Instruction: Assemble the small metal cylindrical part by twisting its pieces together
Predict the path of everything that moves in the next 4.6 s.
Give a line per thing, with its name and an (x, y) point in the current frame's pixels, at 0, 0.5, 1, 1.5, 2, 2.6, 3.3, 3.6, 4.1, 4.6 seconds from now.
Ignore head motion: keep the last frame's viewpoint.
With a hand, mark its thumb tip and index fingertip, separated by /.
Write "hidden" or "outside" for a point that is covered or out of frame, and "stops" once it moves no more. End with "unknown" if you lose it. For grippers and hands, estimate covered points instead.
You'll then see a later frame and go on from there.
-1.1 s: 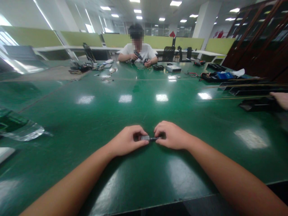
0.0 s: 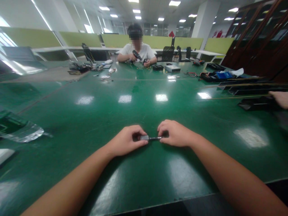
right hand: (161, 140)/(160, 139) (165, 139)/(164, 138) (154, 140)/(153, 140) (155, 142)/(151, 135) (153, 142)/(151, 137) (151, 141)/(150, 140) (154, 141)/(152, 141) (155, 141)/(153, 140) (156, 141)/(155, 140) (158, 141)/(157, 140)

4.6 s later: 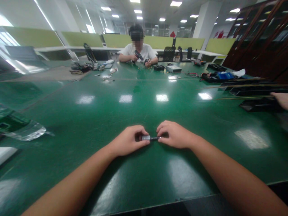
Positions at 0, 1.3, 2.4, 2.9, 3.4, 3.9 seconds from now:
right hand: (159, 141)/(158, 140) (165, 137)/(163, 138) (153, 144)/(152, 139) (154, 141)/(152, 139) stops

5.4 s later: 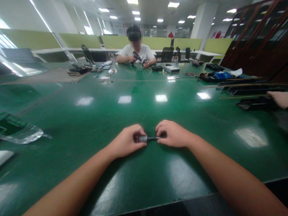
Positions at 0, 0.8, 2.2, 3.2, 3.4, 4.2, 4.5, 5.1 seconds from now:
right hand: (159, 141)/(158, 140) (162, 140)/(161, 139) (153, 141)/(150, 137) (153, 140)/(151, 139) (154, 140)/(152, 139) (156, 141)/(154, 140) (158, 140)/(156, 139) (160, 140)/(158, 139)

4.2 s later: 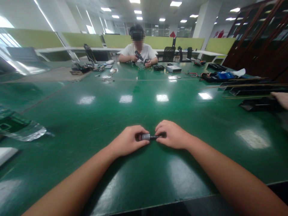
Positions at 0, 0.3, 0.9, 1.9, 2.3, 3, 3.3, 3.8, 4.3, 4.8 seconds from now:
right hand: (158, 140)/(156, 139) (159, 140)/(158, 138) (161, 140)/(159, 138) (165, 139)/(163, 138) (164, 138)/(162, 137) (155, 140)/(152, 135) (154, 138)/(153, 137) (153, 140)/(151, 136) (153, 139)/(152, 138) (154, 139)/(153, 138)

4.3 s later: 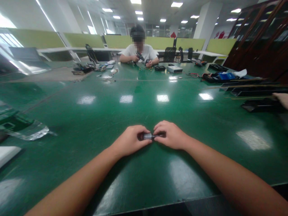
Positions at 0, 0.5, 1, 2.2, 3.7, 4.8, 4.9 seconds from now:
right hand: (155, 139)/(154, 138) (156, 139)/(155, 138) (159, 139)/(157, 138) (165, 137)/(164, 136) (155, 139)/(153, 137) stops

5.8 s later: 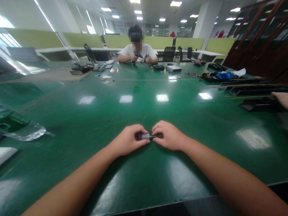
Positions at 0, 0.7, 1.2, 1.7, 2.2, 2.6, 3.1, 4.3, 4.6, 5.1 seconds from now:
right hand: (154, 139)/(152, 139) (155, 139)/(153, 139) (157, 139)/(154, 138) (160, 139)/(158, 138) (164, 138)/(162, 137) (160, 138)/(158, 138) (152, 144)/(150, 138) (153, 141)/(151, 141) stops

